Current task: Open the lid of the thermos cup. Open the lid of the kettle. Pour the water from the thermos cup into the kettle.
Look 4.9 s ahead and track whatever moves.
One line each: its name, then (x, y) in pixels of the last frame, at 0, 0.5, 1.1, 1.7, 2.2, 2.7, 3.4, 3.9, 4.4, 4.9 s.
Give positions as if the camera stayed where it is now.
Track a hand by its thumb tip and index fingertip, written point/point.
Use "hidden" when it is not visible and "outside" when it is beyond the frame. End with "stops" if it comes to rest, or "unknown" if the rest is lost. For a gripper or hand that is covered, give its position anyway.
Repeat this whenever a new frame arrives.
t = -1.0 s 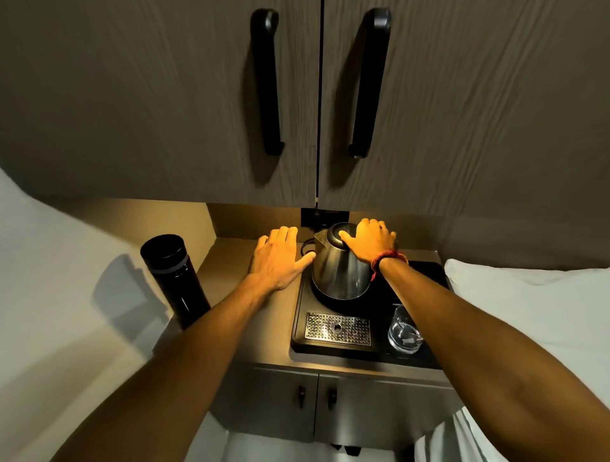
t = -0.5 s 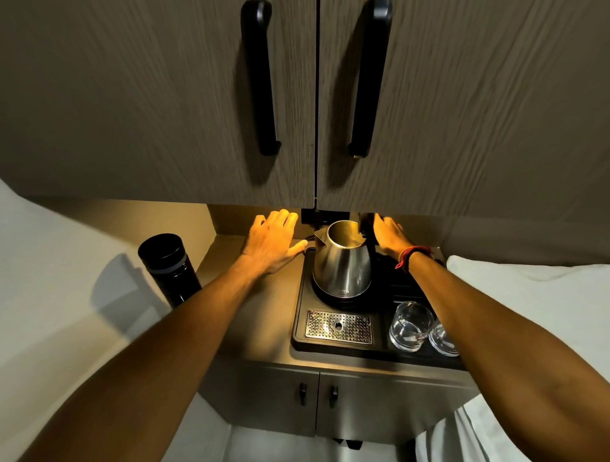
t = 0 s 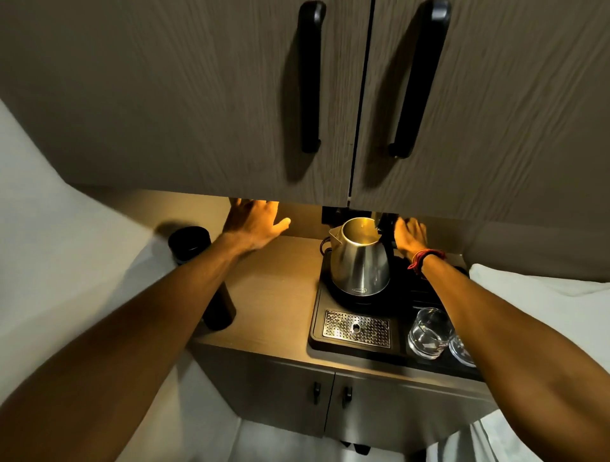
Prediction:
stainless steel electric kettle: (359, 259) (281, 257) (257, 272) (257, 269) (257, 269) (257, 269) (261, 271) (266, 272) stops
black thermos cup: (210, 291) (210, 291) (210, 291) (210, 291) (210, 291) (195, 285) (214, 268) (221, 257) (226, 253) (230, 252)
round black thermos lid: (190, 242) (190, 242) (184, 243) (267, 312) (271, 326) (268, 330) stops
left hand: (286, 220)/(269, 208) (237, 225)/(215, 188) (204, 252)/(200, 225) (279, 323)/(270, 296) (278, 330)/(264, 299) (218, 281)/(178, 259) (237, 273)/(214, 253) (233, 277)/(214, 249) (232, 276)/(218, 249) (232, 275)/(221, 248)
right hand: (400, 219)/(395, 226) (337, 254)/(331, 254) (284, 223)/(291, 248) (286, 230)/(291, 212) (289, 233)/(295, 217) (287, 238)/(290, 217) (281, 241)/(285, 224) (282, 237)/(287, 233) stops

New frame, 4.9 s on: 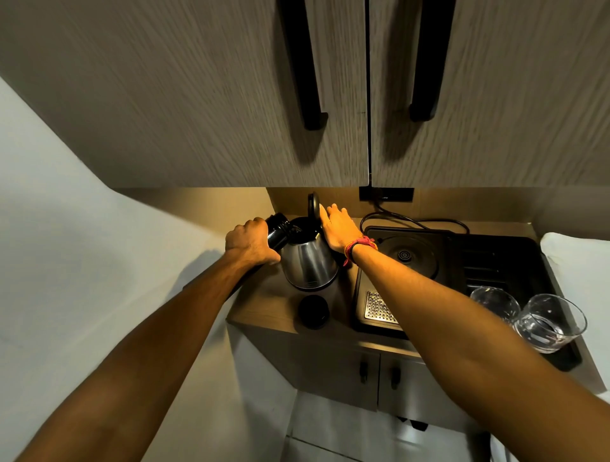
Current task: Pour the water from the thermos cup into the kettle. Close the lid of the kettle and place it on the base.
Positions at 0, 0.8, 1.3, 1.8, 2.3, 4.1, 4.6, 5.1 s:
stainless steel electric kettle: (309, 254) (305, 253) (303, 256) (296, 262) (301, 256) (305, 256) (379, 228) (411, 241)
black thermos cup: (267, 238) (255, 258) (241, 267) (237, 267) (243, 267) (233, 262) stops
round black thermos lid: (313, 311) (313, 311) (313, 311) (313, 311) (310, 317) (217, 233) stops
left hand: (273, 260)/(260, 234) (271, 249)/(243, 231) (258, 257)/(226, 245) (249, 254)/(216, 237) (251, 265)/(224, 251) (317, 252)/(291, 228) (394, 221)/(363, 196) (432, 237)/(397, 205)
right hand: (320, 215)/(324, 215) (324, 225)/(325, 209) (301, 218)/(309, 213) (281, 236)/(282, 218) (300, 336)/(293, 311) (341, 229)/(341, 222) (443, 218)/(432, 223) (455, 224)/(452, 208)

